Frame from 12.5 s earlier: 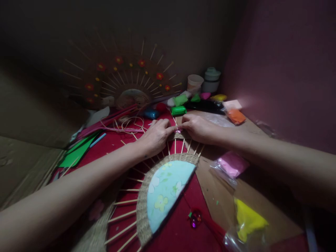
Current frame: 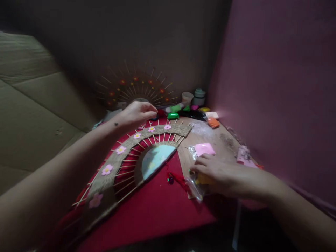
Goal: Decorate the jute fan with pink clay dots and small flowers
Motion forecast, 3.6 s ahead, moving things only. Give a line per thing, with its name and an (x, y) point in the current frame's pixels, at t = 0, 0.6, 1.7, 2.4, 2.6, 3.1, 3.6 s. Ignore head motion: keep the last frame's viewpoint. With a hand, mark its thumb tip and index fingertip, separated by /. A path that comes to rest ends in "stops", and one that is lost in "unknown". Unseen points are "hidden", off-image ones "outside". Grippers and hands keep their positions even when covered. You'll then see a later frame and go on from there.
bag of yellow clay: (200, 182) (182, 141) (185, 151) (185, 149) (183, 156) (189, 167) (191, 166)
left hand: (157, 115)/(157, 116) (167, 138)/(172, 137) (176, 148)/(176, 152) (165, 138)/(161, 145) (168, 140)/(167, 143) (166, 142)/(165, 132) (169, 143)/(167, 142)
right hand: (209, 191)/(199, 184) (180, 148)/(178, 143) (176, 156)/(185, 155) (180, 149)/(181, 151) (182, 161)/(187, 165) (194, 175)/(190, 174) (196, 172)/(194, 169)

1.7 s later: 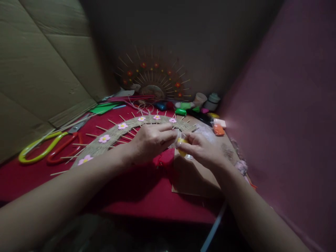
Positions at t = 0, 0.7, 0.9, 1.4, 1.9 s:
bag of yellow clay: (182, 146) (183, 144) (179, 151) (181, 164) (184, 163)
left hand: (175, 138)/(173, 143) (168, 124)/(162, 130) (170, 128)/(168, 130) (167, 130)/(169, 119) (170, 131)/(168, 130)
right hand: (173, 146)/(182, 148) (179, 141)/(179, 143) (177, 153)/(181, 158) (184, 170)/(181, 169) (186, 169)/(186, 166)

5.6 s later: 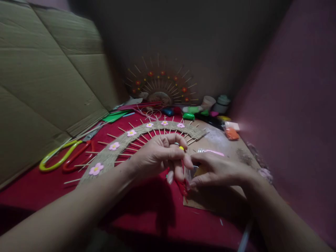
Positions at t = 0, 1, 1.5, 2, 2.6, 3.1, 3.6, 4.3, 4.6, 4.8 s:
bag of yellow clay: (193, 173) (197, 171) (197, 169) (198, 169) (197, 169) (197, 169) (197, 169) (200, 165) (206, 165) (209, 180)
small piece of yellow clay: (181, 149) hidden hidden hidden hidden (180, 124) stops
left hand: (186, 152)/(187, 149) (184, 122)/(184, 123) (182, 124)/(181, 125) (180, 124)/(183, 123) (180, 127)/(179, 128) (175, 122)/(178, 123) (177, 123)/(181, 123) (193, 204)/(205, 198) (190, 202)/(196, 200) (196, 189)/(197, 192)
right hand: (192, 187)/(190, 171) (192, 184)/(196, 173) (192, 182)/(196, 173) (193, 184)/(197, 175) (191, 181)/(195, 171) (191, 183)/(196, 173) (191, 182)/(195, 171) (195, 175)/(200, 171) (198, 149)/(201, 155) (212, 149)/(210, 148)

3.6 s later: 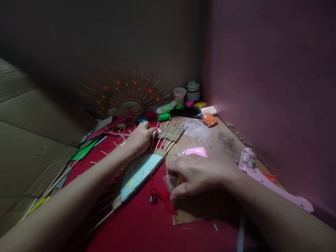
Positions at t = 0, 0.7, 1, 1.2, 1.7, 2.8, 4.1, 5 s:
bag of yellow clay: (176, 183) (177, 178) (179, 181) (184, 199) stops
bag of pink clay: (195, 153) (195, 153) (195, 153) (195, 153) (193, 150) (172, 170) (166, 170) (167, 164)
left hand: (151, 132)/(157, 129) (166, 245)/(182, 225) (174, 228)/(182, 220) (175, 213)/(180, 212) (177, 185)/(184, 171) (161, 167)/(163, 173) (165, 174)/(160, 189) (157, 165)/(154, 173)
right hand: (171, 204)/(177, 184) (175, 192)/(181, 182) (169, 163)/(177, 164) (188, 152)/(186, 151) (198, 153)/(198, 153) (170, 187)/(158, 150) unknown

